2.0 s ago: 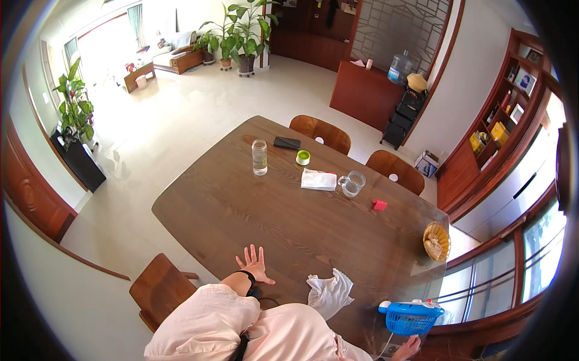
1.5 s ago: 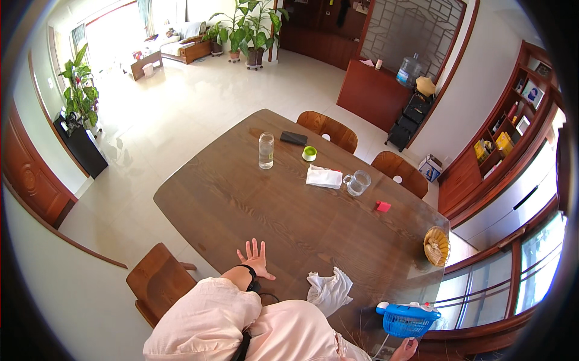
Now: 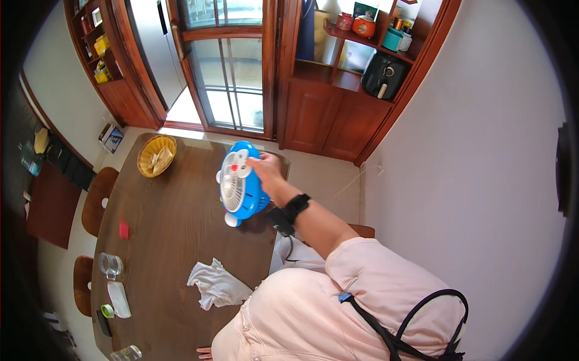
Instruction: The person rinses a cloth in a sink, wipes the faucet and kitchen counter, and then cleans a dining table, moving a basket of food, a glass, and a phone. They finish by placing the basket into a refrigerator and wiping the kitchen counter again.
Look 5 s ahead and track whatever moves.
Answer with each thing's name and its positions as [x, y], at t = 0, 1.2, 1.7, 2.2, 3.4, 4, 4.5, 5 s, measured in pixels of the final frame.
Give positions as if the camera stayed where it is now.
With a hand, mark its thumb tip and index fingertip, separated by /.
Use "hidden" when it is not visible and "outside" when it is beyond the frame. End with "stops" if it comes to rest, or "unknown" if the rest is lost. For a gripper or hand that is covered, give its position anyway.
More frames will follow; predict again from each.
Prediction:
small blue desk fan: [242, 183] [342, 74] [360, 76] [351, 63] [345, 67] stops
white cleaning cloth: [217, 284] [217, 284] [217, 284] [211, 285] [165, 236] [194, 224] [211, 236] [204, 279]
left hand: [196, 323]/[172, 327] [211, 234]/[188, 233] [269, 309]/[255, 319] [211, 279]/[198, 293] [169, 225]/[156, 227] [189, 231]/[185, 228] [228, 232]/[207, 232] [211, 282]/[205, 287]
right hand: [247, 162]/[253, 156] [346, 57]/[348, 61] [365, 57]/[366, 52] [354, 71]/[354, 70] unknown

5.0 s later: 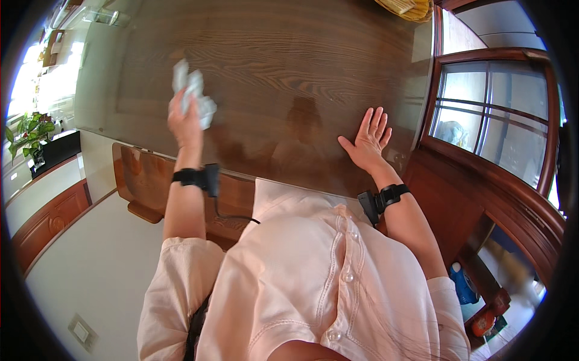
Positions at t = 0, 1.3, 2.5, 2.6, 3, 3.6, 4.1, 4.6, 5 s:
white cleaning cloth: [193, 94] [240, 76] [373, 154] [376, 159] [380, 149] [346, 110] [389, 131] [336, 82] [395, 142]
left hand: [198, 98]/[191, 90] [259, 92]/[241, 74] [361, 133]/[364, 126] [365, 140]/[367, 132] [359, 173]/[366, 146] [268, 135]/[247, 118] [261, 136]/[243, 119] [267, 137]/[248, 120] [273, 136]/[251, 119]
right hand: [340, 137]/[372, 108] [351, 153]/[378, 111] [391, 172]/[391, 144] [392, 161]/[375, 144] [387, 144]/[388, 131] [322, 108]/[319, 88] [378, 128]/[371, 113] [311, 88]/[319, 56] [377, 135]/[389, 115]

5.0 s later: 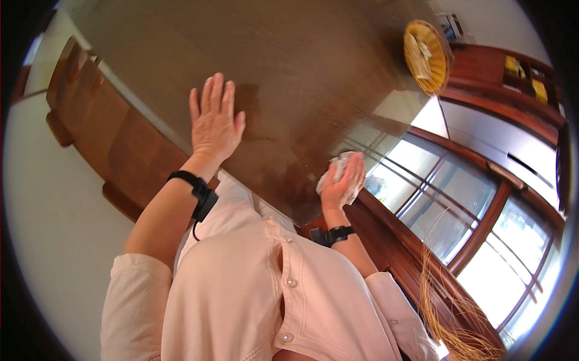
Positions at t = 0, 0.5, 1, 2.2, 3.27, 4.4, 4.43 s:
white cleaning cloth: [341, 177] [216, 89] [337, 161] [374, 138] [479, 131] [522, 120] [524, 116]
yellow wicker basket of flatbread: [426, 57] [426, 57] [426, 57] [426, 57] [456, 38] [490, 84] [490, 84]
left hand: [233, 112]/[225, 82] [124, 135]/[128, 115] [242, 163]/[211, 164] [228, 164]/[194, 168] [446, 50]/[442, 40] [473, 65]/[470, 68] [473, 65]/[470, 69]
right hand: [328, 162]/[350, 151] [194, 102]/[186, 79] [326, 168]/[315, 163] [372, 141]/[374, 134] [484, 135]/[482, 127] [520, 117]/[527, 116] [521, 115]/[530, 112]

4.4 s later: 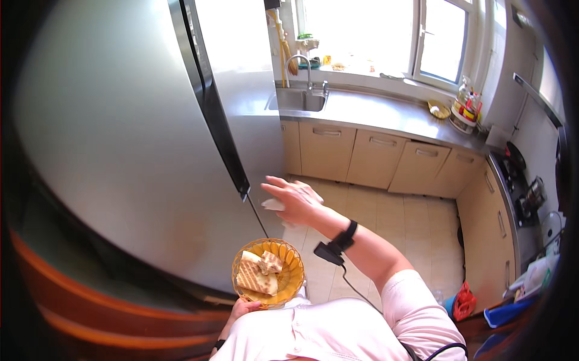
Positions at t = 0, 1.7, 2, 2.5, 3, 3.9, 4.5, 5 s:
white cleaning cloth: [280, 204] [409, 133] [418, 142] hidden hidden [410, 167] [386, 137] [336, 132]
yellow wicker basket of flatbread: [268, 273] [292, 234] [280, 226] [206, 246] [201, 248] hidden hidden hidden
silver refrigerator door: [244, 99] [335, 76] [351, 97] [340, 126] [339, 124] [288, 183] stops
left hand: [259, 303]/[263, 295] [308, 257]/[295, 254] [296, 252]/[286, 249] [218, 250]/[212, 248] [217, 251]/[211, 254] [349, 271]/[338, 272] [330, 289]/[323, 295] [309, 248]/[303, 254]
right hand: [282, 210]/[265, 186] [395, 139]/[383, 130] [403, 137]/[394, 131] [397, 149]/[395, 151] [395, 149]/[392, 150] [398, 166]/[394, 168] [385, 133]/[384, 136] [329, 145]/[330, 137]

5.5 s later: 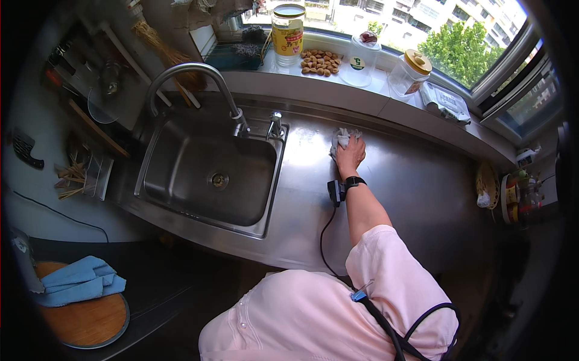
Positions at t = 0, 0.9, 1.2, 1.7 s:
white cleaning cloth: [344, 142] [303, 131] [303, 131] hidden
left hand: [216, 300]/[213, 296] [264, 336]/[263, 333] [247, 360]/[249, 351] outside
right hand: [332, 146]/[339, 135] [314, 143]/[315, 135] [232, 291]/[225, 277] outside

